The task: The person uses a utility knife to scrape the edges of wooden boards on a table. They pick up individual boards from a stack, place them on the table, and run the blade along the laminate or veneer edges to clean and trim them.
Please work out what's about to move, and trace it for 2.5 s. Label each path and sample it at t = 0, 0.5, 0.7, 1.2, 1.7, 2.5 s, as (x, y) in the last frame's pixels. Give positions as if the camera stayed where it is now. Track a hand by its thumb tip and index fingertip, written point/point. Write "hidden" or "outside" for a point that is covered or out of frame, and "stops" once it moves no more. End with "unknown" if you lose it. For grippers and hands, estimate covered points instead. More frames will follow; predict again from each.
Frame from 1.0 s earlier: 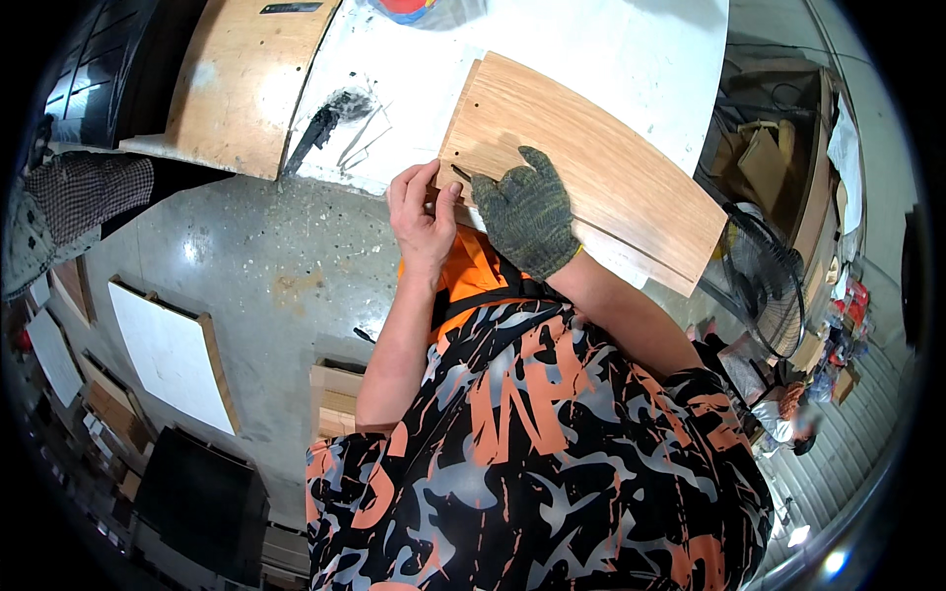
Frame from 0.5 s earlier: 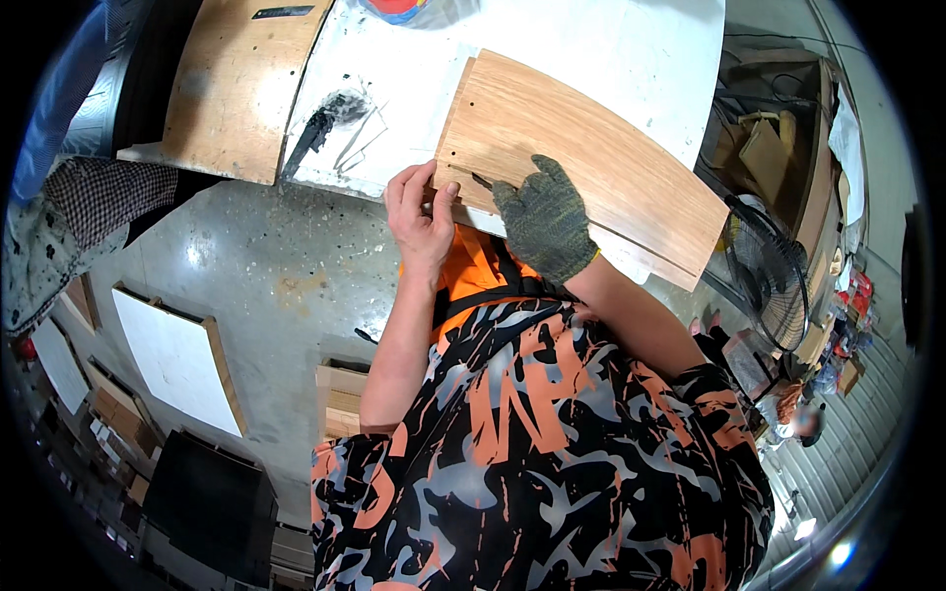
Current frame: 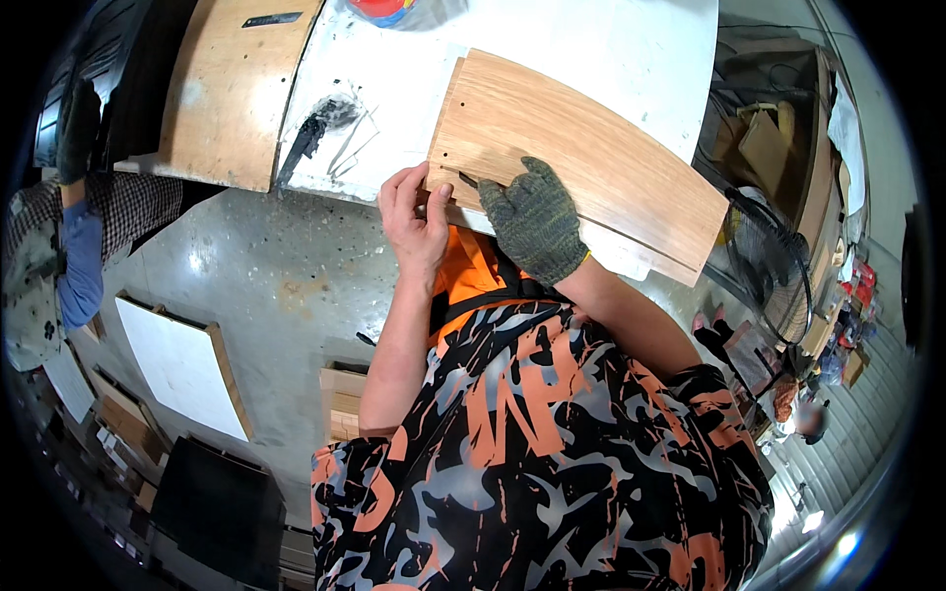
thin dark utility knife blade: (470, 182) (496, 187) (478, 182) (470, 183) (510, 195) (499, 192)
right hand: (501, 210)/(487, 188) (522, 216)/(513, 195) (508, 214)/(496, 187) (502, 210)/(489, 187) (540, 220)/(527, 198) (530, 221)/(518, 197)

